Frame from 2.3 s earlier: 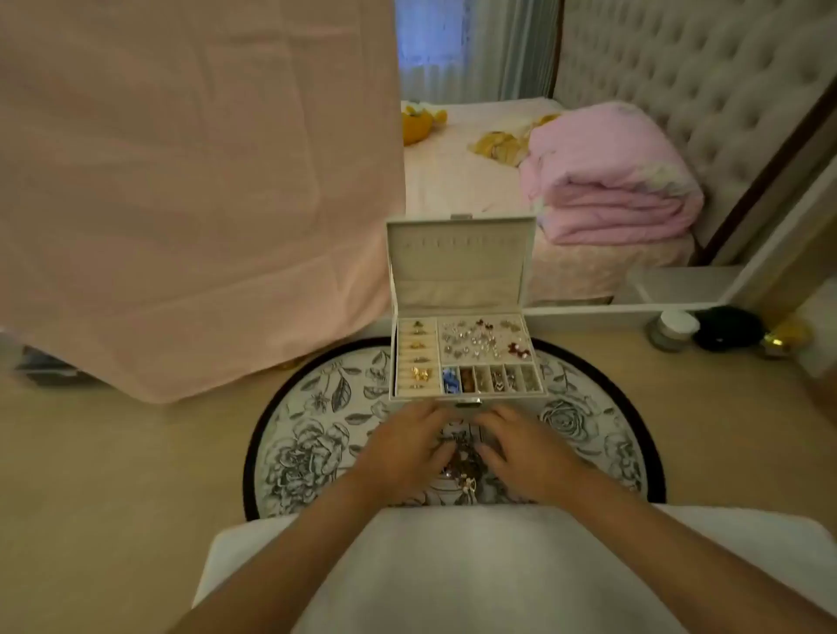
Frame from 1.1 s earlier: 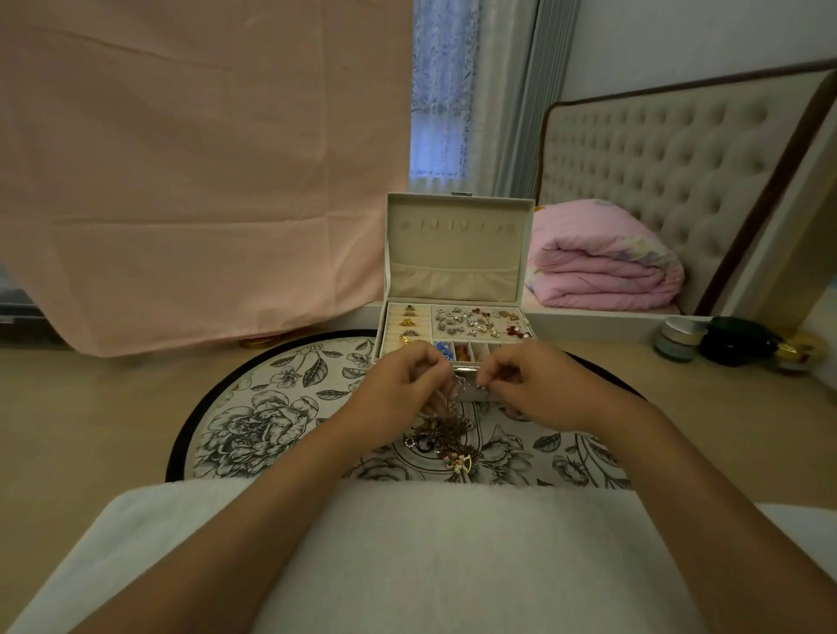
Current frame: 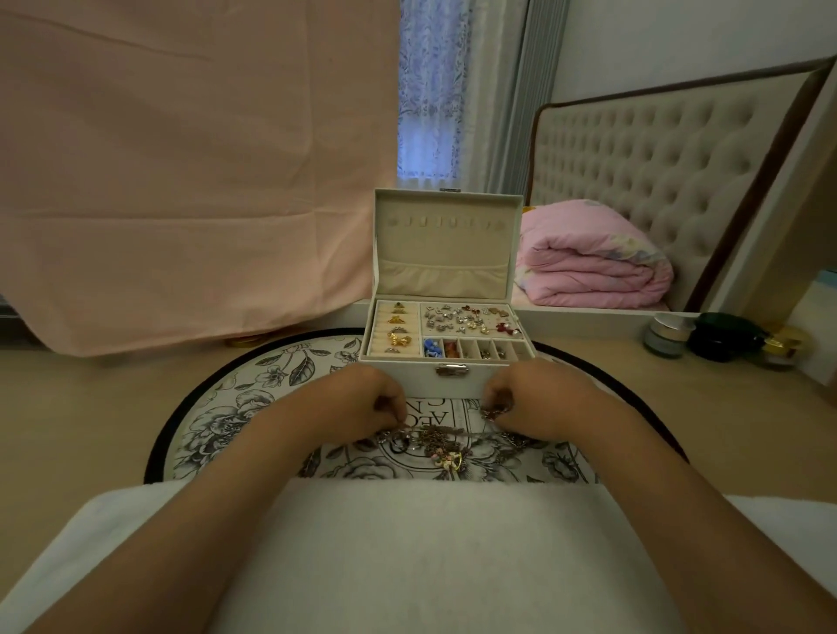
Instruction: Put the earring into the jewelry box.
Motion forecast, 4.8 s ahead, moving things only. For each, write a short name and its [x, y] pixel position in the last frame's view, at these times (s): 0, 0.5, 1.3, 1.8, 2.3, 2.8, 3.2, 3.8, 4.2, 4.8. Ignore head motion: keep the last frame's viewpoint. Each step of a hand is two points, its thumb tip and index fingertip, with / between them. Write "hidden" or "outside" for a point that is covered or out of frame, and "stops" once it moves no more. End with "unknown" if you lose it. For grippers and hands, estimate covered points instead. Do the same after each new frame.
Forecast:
tangled pile of jewelry: [441, 446] [489, 454] hidden hidden [507, 447] stops
thin gold pendant necklace: hidden hidden hidden [398, 432] [406, 417] [415, 402] [402, 403] [402, 412] [351, 402] [379, 405]
left hand: [395, 415]/[409, 418] [390, 412]/[406, 411] [379, 451]/[395, 438] [380, 433]/[368, 441] [436, 396]/[450, 385] [416, 373]/[423, 384] [390, 366]/[393, 378] [357, 361]/[361, 372] [298, 379]/[299, 387] [362, 429]/[357, 429]
right hand: [495, 417]/[483, 407] [477, 436]/[469, 427] [402, 428]/[381, 417] [442, 415]/[438, 416] [444, 383]/[424, 377] [449, 371]/[448, 365] [461, 383]/[445, 377] [440, 372]/[432, 367] [351, 362]/[345, 361] [390, 451]/[381, 440]

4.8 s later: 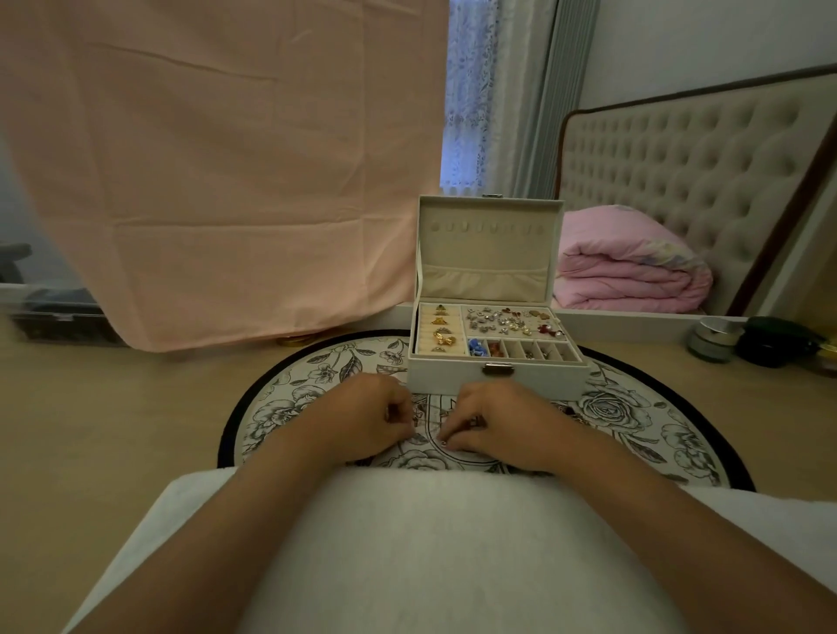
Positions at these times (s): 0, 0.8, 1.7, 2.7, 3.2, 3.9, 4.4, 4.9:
thin gold pendant necklace: [429, 400] [469, 405] [470, 405] [458, 425] [458, 406] [458, 404] [458, 396] [452, 412]
left hand: [414, 423]/[409, 422] [459, 419]/[456, 418] [445, 400]/[453, 396] [453, 420]/[455, 413] [444, 391]/[447, 402] [437, 402]/[445, 413] [430, 384]/[435, 399] [431, 390]/[437, 391]
right hand: [442, 443]/[432, 433] [498, 347]/[491, 355] [504, 329]/[498, 341] [465, 421]/[457, 415] [482, 382]/[481, 394] [483, 381]/[481, 386] [491, 360]/[488, 371] [506, 403]/[495, 408]

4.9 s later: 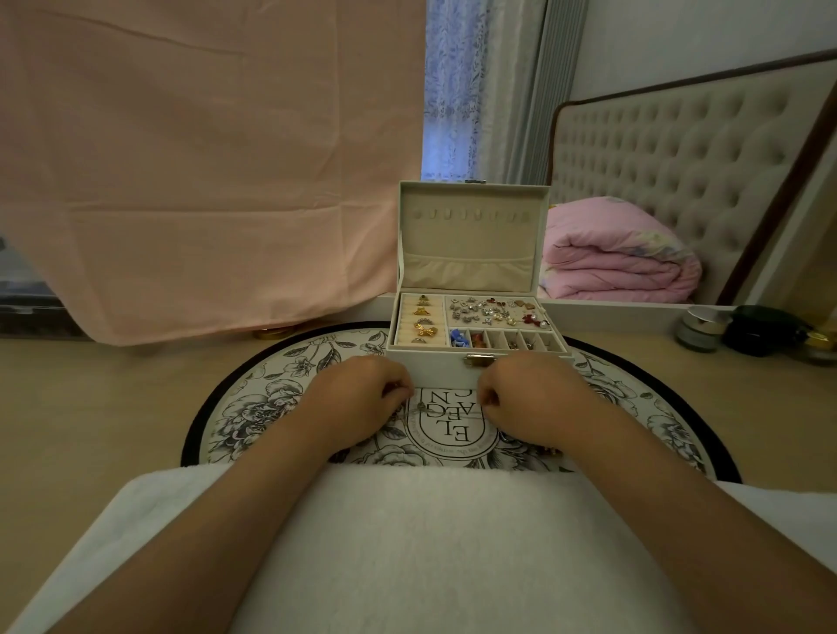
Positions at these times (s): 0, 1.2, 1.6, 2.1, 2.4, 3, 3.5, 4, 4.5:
thin gold pendant necklace: [432, 405] [439, 391] [434, 393] [434, 397] [452, 379] [428, 390] [432, 378] [450, 394] [453, 394]
left hand: [409, 383]/[416, 384] [428, 407]/[433, 410] [419, 385]/[421, 395] [395, 400]/[423, 405] [453, 380]/[459, 378] [408, 371]/[408, 384] [416, 358]/[416, 371] [448, 407]/[457, 420] [459, 449]/[461, 375]
right hand: [487, 396]/[476, 401] [454, 359]/[447, 366] [455, 379]/[454, 387] [447, 382]/[450, 389] [453, 366]/[450, 376] [452, 385]/[450, 391] [449, 371]/[449, 386] [447, 355]/[439, 370] [455, 352]/[450, 370]

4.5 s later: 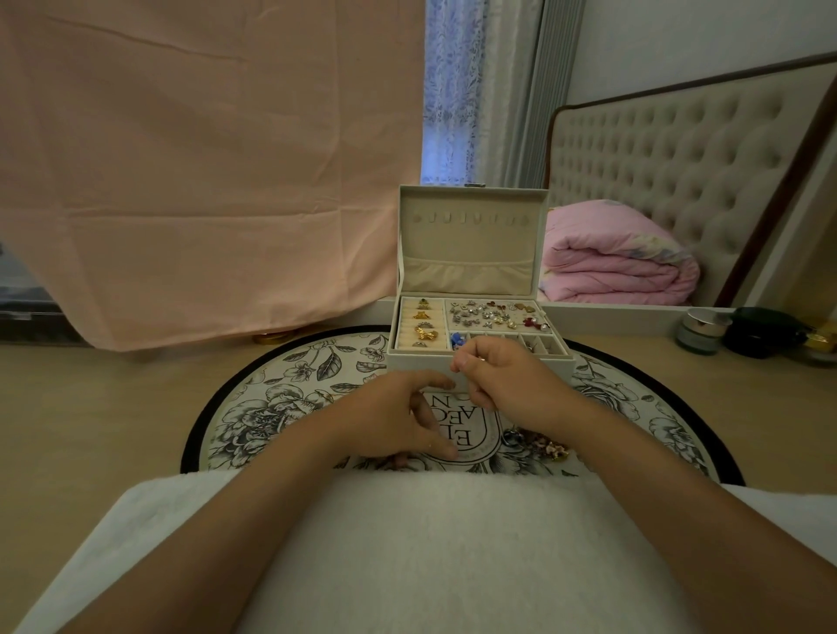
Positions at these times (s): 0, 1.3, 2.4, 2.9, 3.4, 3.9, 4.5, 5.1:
thin gold pendant necklace: [455, 399] [460, 371] [428, 334] [277, 281] [265, 361] hidden hidden hidden
thin gold chain necklace: hidden hidden [370, 414] [370, 414] [370, 414] [370, 419] [391, 421] [383, 420]
left hand: [461, 453]/[463, 379] [468, 372]/[465, 380] [413, 304]/[421, 321] [258, 274]/[264, 290] [258, 357]/[263, 371] [357, 404]/[364, 403] [369, 395]/[362, 396] [308, 333]/[317, 346]
right hand: [457, 356]/[451, 374] [462, 340]/[462, 356] [444, 342]/[433, 356] [321, 285]/[305, 295] [298, 364]/[282, 340] [376, 427]/[371, 422] [415, 422]/[417, 418] [461, 421]/[449, 419]

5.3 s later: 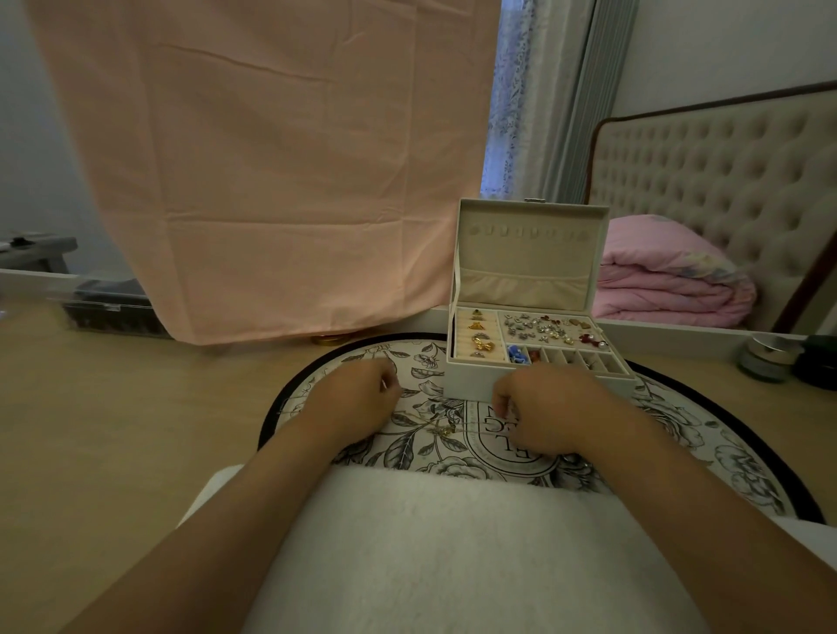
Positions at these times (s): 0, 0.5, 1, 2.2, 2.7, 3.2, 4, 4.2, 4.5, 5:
thin gold chain necklace: [443, 427] [441, 427] [440, 403] [485, 375] [490, 352] [495, 312] [475, 223] [472, 229] [474, 247] [478, 255]
left hand: [398, 379]/[397, 384] [423, 414]/[419, 415] [415, 365]/[419, 382] [497, 369]/[505, 377] [488, 331]/[489, 353] [499, 303]/[486, 321] [467, 213]/[459, 234] [467, 223]/[454, 246] [471, 234]/[469, 252] [472, 251]/[479, 243]
right hand: [506, 421]/[490, 411] [458, 415]/[455, 414] [466, 398]/[467, 406] [491, 357]/[485, 366] [508, 381]/[488, 358] [494, 308]/[490, 316] [486, 210]/[500, 234] [481, 216]/[495, 240] [482, 249]/[489, 267] [488, 268]/[484, 278]

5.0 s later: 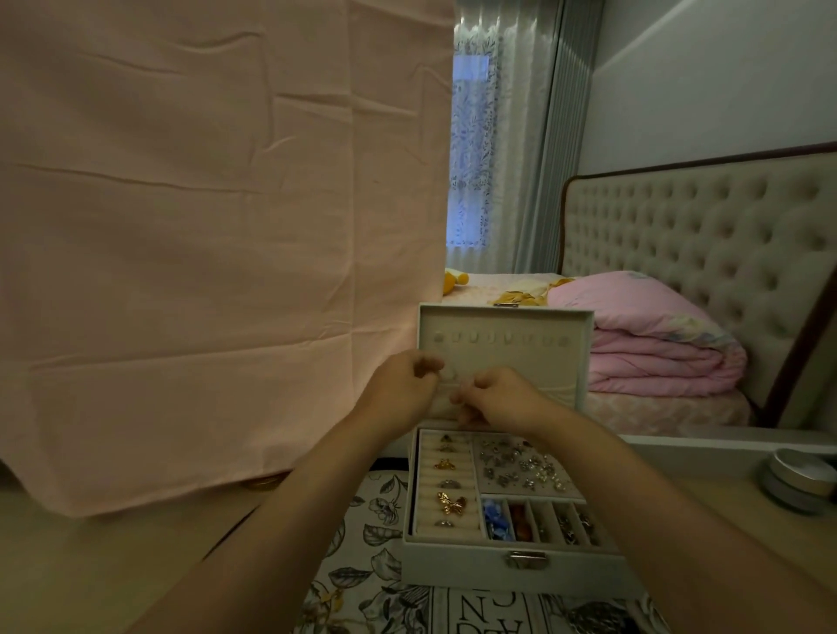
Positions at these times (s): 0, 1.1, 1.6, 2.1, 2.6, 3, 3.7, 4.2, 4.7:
thin gold pendant necklace: [333, 599] [333, 599] [333, 599] [333, 599] [333, 599] [312, 591] [304, 543] [311, 507] [406, 394]
left hand: [434, 372]/[443, 358] [456, 401]/[457, 374] [443, 407]/[445, 379] [444, 396]/[442, 381] [365, 456]/[373, 456] [294, 609]/[307, 586] [300, 564]/[316, 550] [273, 493]/[275, 538] [373, 377]/[382, 406]
right hand: [455, 390]/[451, 402] [464, 363]/[464, 371] [460, 355]/[452, 354] [452, 395]/[441, 387] [382, 461]/[378, 445] [323, 607]/[305, 590] [292, 546]/[292, 552] [314, 499]/[312, 503] [421, 381]/[426, 423]

